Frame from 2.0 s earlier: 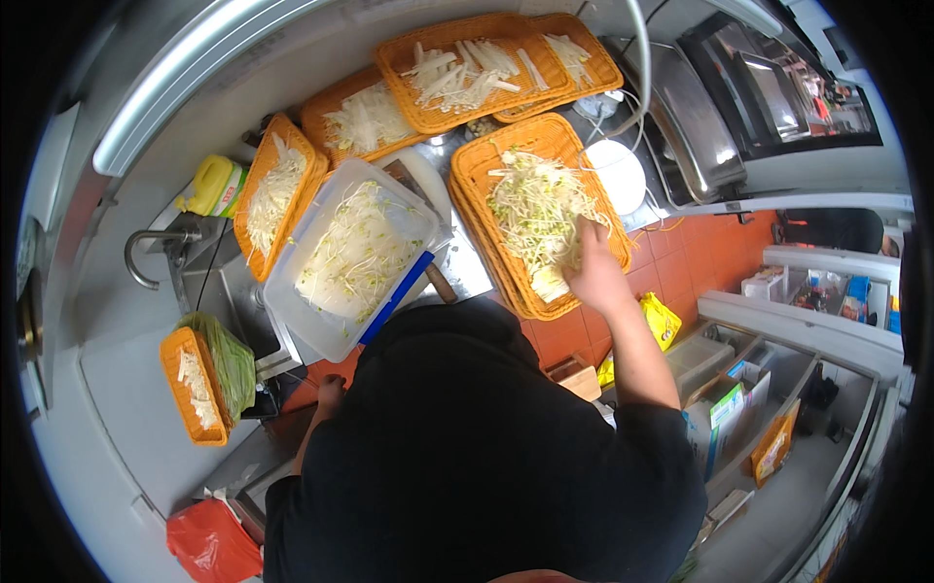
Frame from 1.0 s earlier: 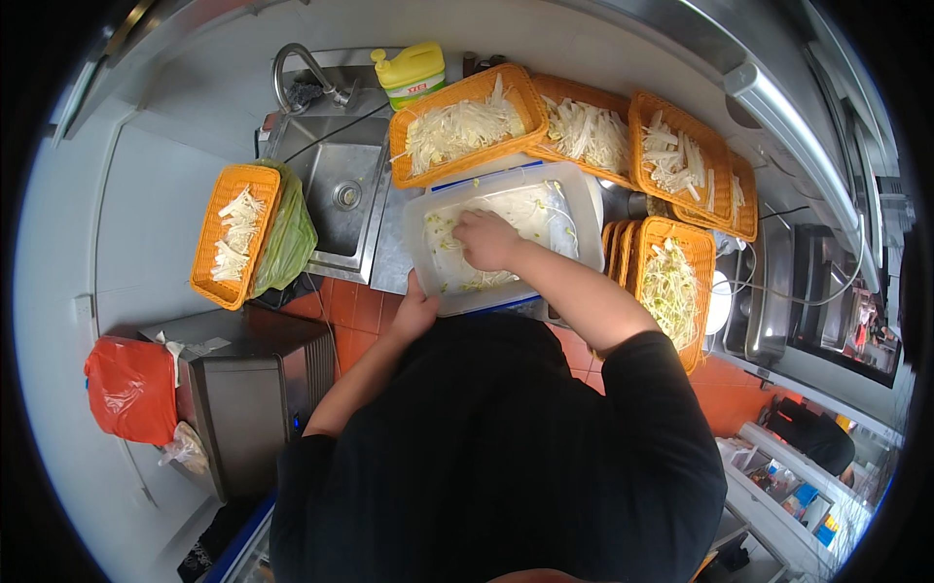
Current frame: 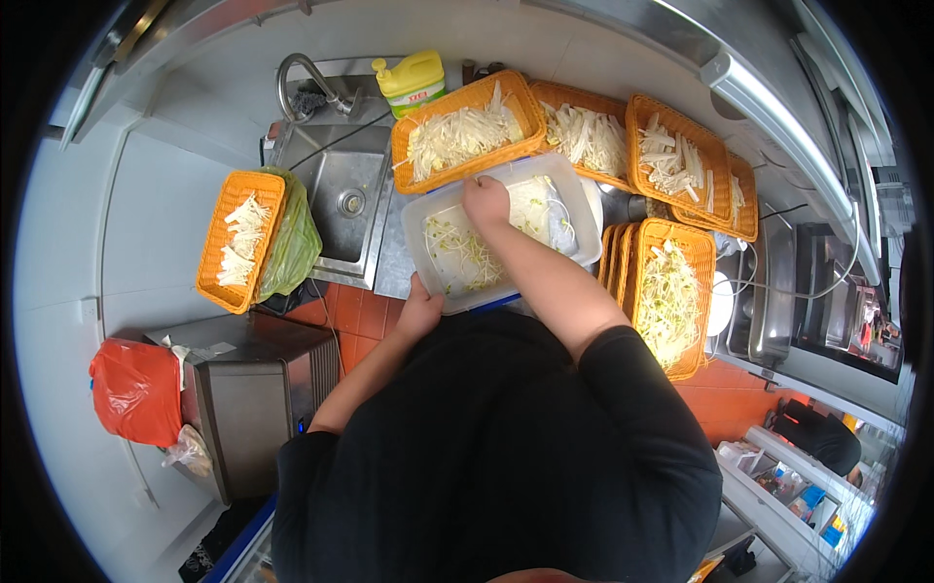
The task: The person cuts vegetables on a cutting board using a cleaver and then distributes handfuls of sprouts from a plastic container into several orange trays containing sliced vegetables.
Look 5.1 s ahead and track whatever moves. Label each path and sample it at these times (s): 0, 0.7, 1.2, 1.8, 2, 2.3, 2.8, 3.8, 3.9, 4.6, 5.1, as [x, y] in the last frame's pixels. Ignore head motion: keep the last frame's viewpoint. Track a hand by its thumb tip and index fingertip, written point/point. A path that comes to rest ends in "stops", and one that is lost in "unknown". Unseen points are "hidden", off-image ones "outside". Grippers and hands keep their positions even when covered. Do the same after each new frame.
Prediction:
handful of bean sprouts: hidden hidden hidden [455, 271] [456, 276] [462, 254] [462, 249] [536, 236] [574, 231] [680, 308] hidden
right hand: [458, 184]/[467, 194] [466, 268]/[466, 244] [525, 281]/[527, 276] [472, 277]/[448, 262] [475, 289]/[451, 282] [464, 267]/[454, 255] [471, 261]/[470, 214] [525, 225]/[528, 214] [566, 224]/[570, 212] [686, 317]/[696, 305] [681, 321]/[689, 311]

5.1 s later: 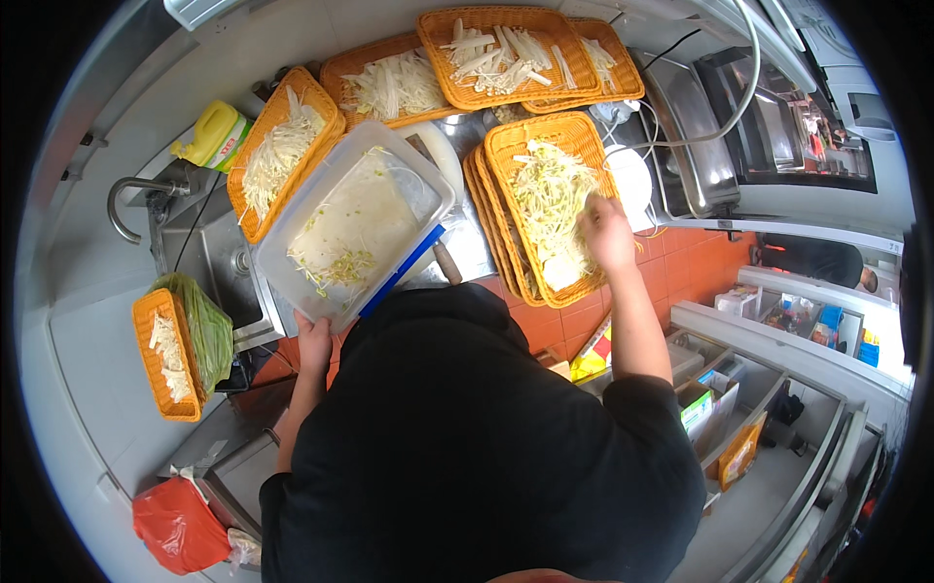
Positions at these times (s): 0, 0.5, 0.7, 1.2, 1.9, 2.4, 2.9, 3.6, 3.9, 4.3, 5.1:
clear plastic container with blue clips: [355, 224] [357, 227] [356, 227] [363, 224] [354, 232] [226, 405] [150, 481] [154, 430] [150, 468] [185, 492] [236, 510]
left hand: [324, 320]/[313, 298] [332, 312]/[319, 297] [327, 307]/[321, 299] [333, 308]/[326, 297] [330, 329]/[335, 304] [267, 513]/[253, 481] [168, 498]/[162, 520] [173, 429]/[160, 453] [166, 486]/[172, 506] [237, 535]/[227, 518] [275, 554]/[272, 542]
right hand: [586, 217]/[590, 202] [582, 219]/[573, 206] [428, 240]/[415, 228] [369, 242]/[364, 244] [590, 197]/[587, 199] [458, 229]/[455, 229] [297, 346]/[293, 344] [329, 361]/[330, 364] [315, 336]/[318, 338] [314, 291]/[315, 294] [286, 327]/[285, 330]

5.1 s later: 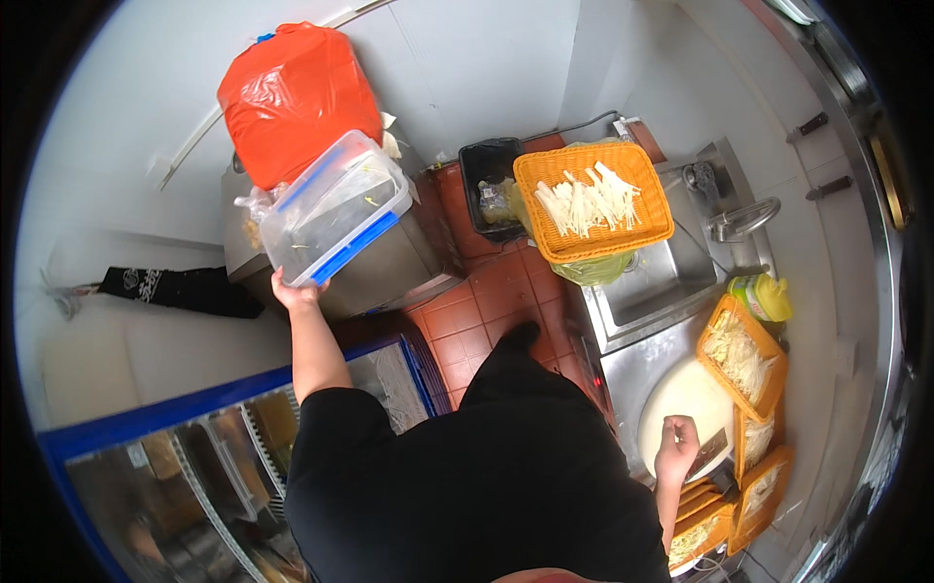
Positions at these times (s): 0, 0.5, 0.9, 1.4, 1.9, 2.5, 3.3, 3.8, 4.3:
clear plastic container with blue clips: [336, 208] [336, 236] [205, 231] [221, 272] [213, 245] hidden hidden hidden hidden
stack of orange trays with sprouts and sliced vegetables: [695, 532] [695, 532] [695, 532] [695, 532] [695, 532] [695, 532] [695, 532] [677, 536] [651, 576]
left hand: [279, 267]/[290, 255] [295, 313]/[303, 288] [220, 299]/[226, 271] [227, 289]/[237, 288] [222, 264]/[235, 275] [344, 250]/[335, 240] [618, 506]/[631, 488] [654, 484]/[647, 483] [640, 529]/[627, 527]
right hand: [670, 423]/[669, 424] [645, 403]/[644, 403] [645, 408]/[644, 409] [628, 402]/[628, 404] [609, 396]/[610, 396] [611, 440]/[612, 439] [612, 573]/[610, 561] [660, 539]/[659, 522] [622, 559]/[625, 547]

